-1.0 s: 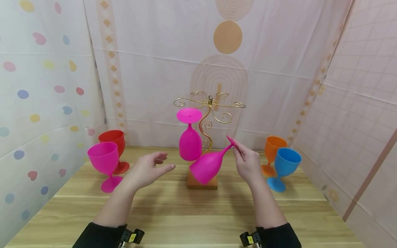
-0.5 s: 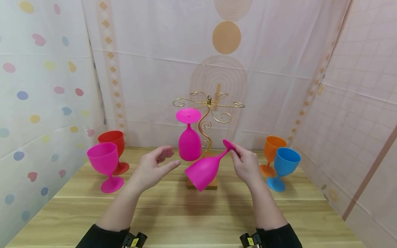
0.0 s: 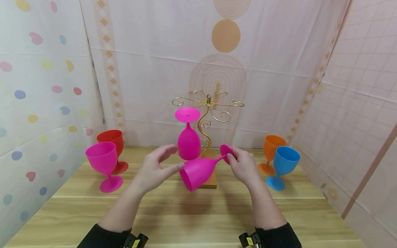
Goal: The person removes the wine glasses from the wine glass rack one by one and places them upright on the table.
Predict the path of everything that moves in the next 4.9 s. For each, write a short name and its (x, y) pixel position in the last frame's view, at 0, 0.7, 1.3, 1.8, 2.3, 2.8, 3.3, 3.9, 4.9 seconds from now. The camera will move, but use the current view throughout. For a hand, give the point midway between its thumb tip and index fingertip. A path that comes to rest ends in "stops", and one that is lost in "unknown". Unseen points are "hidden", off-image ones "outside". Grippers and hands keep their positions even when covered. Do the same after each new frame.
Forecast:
magenta plastic wine glass: (202, 170) (198, 163) (195, 162) (191, 162) (187, 160) (175, 158) (158, 159) (137, 163) (107, 176)
left hand: (172, 156) (178, 160) (177, 158) (177, 159) (173, 158) (163, 154) (148, 151) (130, 150) (105, 161)
right hand: (216, 152) (213, 157) (208, 161) (203, 165) (203, 161) (206, 154) (204, 155) stops

